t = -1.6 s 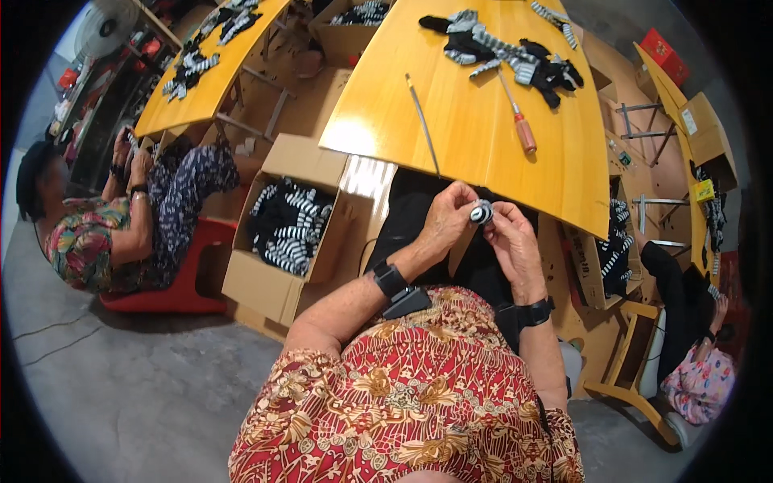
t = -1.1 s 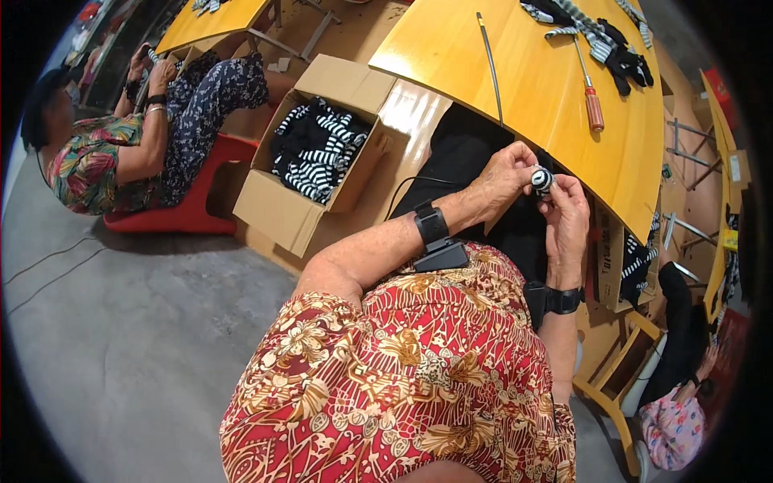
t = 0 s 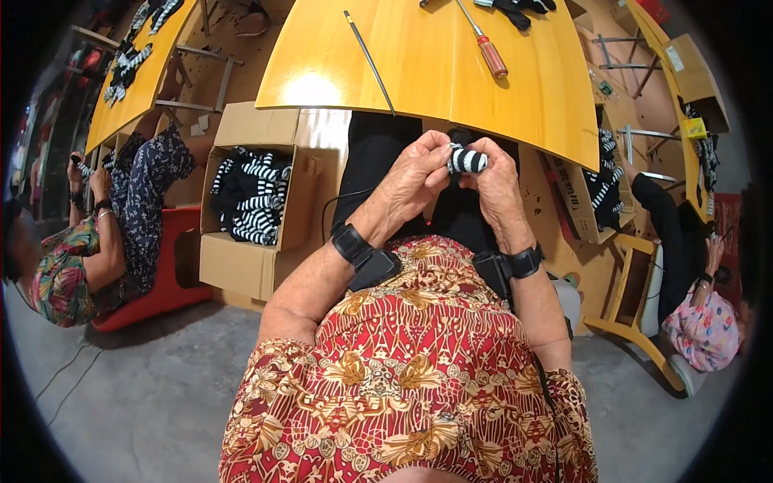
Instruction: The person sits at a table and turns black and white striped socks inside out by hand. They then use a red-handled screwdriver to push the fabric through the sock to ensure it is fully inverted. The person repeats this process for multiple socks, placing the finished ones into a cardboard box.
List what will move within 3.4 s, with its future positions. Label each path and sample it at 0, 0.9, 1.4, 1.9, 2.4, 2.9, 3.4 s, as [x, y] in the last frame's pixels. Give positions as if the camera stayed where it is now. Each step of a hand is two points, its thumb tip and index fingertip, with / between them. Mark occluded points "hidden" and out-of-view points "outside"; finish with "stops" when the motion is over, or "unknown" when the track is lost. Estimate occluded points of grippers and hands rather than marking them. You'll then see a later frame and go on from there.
black and white striped sock: [466, 161] [448, 152] [462, 168] [450, 164] [452, 161] [461, 167] [452, 172]
left hand: [447, 144]/[448, 145] [445, 138]/[441, 137] [455, 148]/[455, 151] [447, 146]/[446, 151] [448, 144]/[452, 144] [452, 157]/[464, 158] [448, 155]/[449, 161]
right hand: [462, 157]/[463, 155] [465, 157]/[465, 150] [474, 159]/[475, 157] [464, 157]/[460, 156] [469, 152]/[460, 154] [475, 145]/[480, 153] [467, 155]/[465, 165]

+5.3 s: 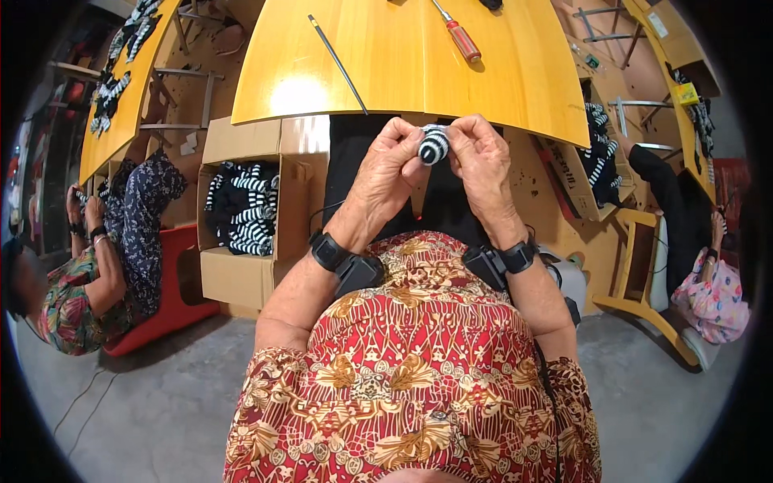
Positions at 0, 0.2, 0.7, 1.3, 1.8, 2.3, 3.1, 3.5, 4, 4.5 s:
black and white striped sock: [434, 145] [431, 152] [427, 149] [426, 153] [434, 157] [450, 178] [424, 154] [392, 139] [369, 109] [339, 91]
red-handled screwdriver: [448, 18] [448, 18] [448, 18] [448, 18] [448, 18] [448, 18] [448, 18] [447, 19] [458, 30] [472, 162]
left hand: [418, 130]/[415, 139] [417, 130]/[419, 139] [420, 125]/[421, 131] [423, 129]/[422, 137] [420, 129]/[421, 137] [453, 187]/[450, 135] [435, 186]/[434, 122] [395, 131]/[397, 113] [349, 87]/[365, 85] [313, 76]/[329, 73]
right hand: [449, 129]/[448, 137] [446, 129]/[443, 138] [450, 139]/[449, 136] [450, 150]/[439, 144] [442, 150]/[440, 149] [447, 148]/[443, 141] [431, 163]/[437, 151] [457, 57]/[466, 40] [463, 47]/[467, 35] [509, 204]/[498, 167]

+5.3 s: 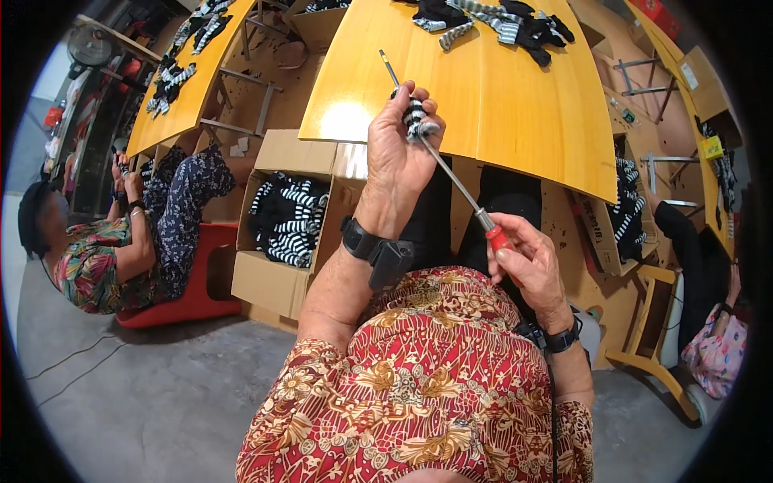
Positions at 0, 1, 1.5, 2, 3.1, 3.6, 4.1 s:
black and white striped sock: [415, 120] [444, 88] [452, 90] [412, 79] [437, 93] [421, 78] [437, 86]
red-handled screwdriver: [476, 208] [488, 188] [489, 178] [480, 182] [478, 168] [487, 186] [485, 178]
left hand: [398, 92]/[410, 87] [452, 73]/[461, 66] [420, 68]/[458, 60] [430, 56]/[412, 36] [386, 50]/[444, 43] [363, 36]/[423, 16] [388, 42]/[444, 26]
right hand: [500, 249]/[489, 218] [500, 237]/[503, 188] [506, 224]/[504, 176] [504, 234]/[499, 189] [496, 217]/[492, 176] [505, 234]/[511, 193] [500, 223]/[508, 184]

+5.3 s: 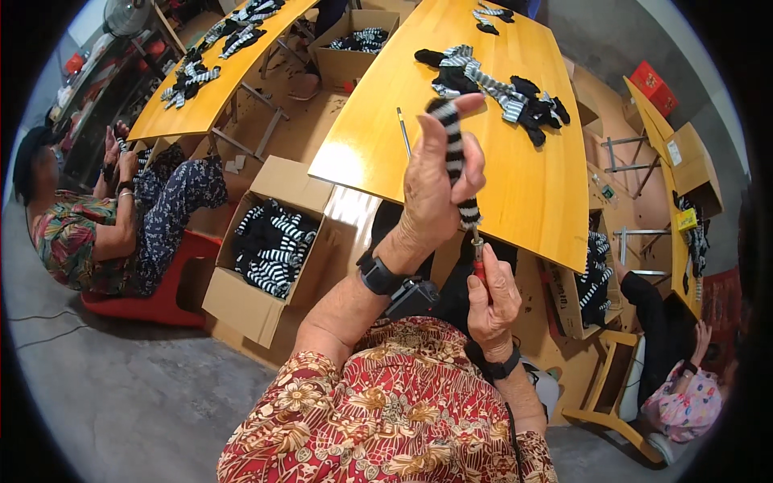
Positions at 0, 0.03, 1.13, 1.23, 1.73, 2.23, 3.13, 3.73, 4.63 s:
black and white striped sock: [455, 159] [465, 164] [431, 149] [438, 149] [452, 160] [441, 182] [444, 155] [422, 146] [433, 134]
red-handled screwdriver: [476, 235] [480, 246] [457, 228] [461, 229] [473, 247] [474, 251] [468, 231] [458, 225] [464, 217]
left hand: [416, 113]/[478, 103] [422, 116]/[483, 106] [409, 108]/[435, 89] [427, 114]/[440, 95] [456, 146]/[477, 135] [421, 121]/[452, 111] [420, 114]/[440, 104] [393, 108]/[415, 104] [401, 84]/[435, 70]
right hand: [477, 274]/[486, 245] [477, 273]/[487, 244] [461, 268]/[471, 237] [464, 269]/[473, 236] [473, 261]/[481, 231] [477, 274]/[482, 242] [467, 265]/[478, 234] [482, 255]/[465, 241] [476, 253]/[475, 227]

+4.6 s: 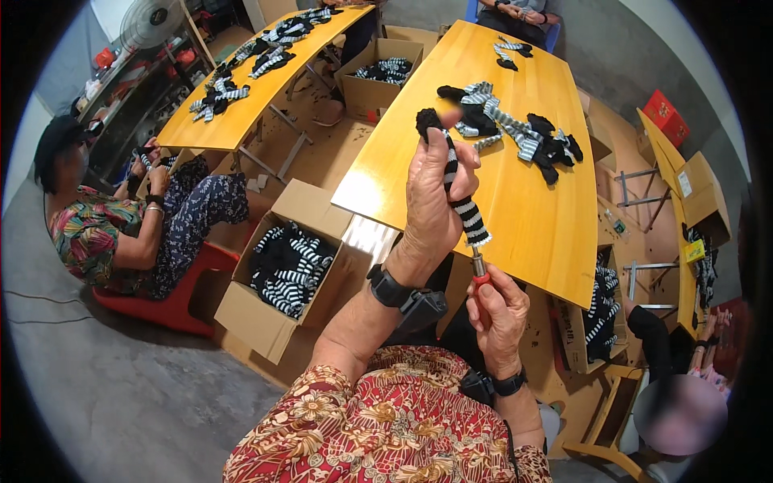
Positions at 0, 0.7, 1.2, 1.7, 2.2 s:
black and white striped sock: [452, 176] [460, 170] [469, 171] [450, 193] [470, 200]
red-handled screwdriver: [476, 254] [482, 258] [489, 280] [492, 267] [495, 286]
left hand: [426, 128]/[457, 114] [434, 127]/[468, 108] [476, 158]/[501, 143] [423, 148]/[462, 138] [480, 184]/[502, 172]
right hand: [485, 288]/[486, 263] [493, 293]/[491, 267] [494, 283]/[499, 257] [494, 290]/[501, 265] [489, 296]/[495, 274]

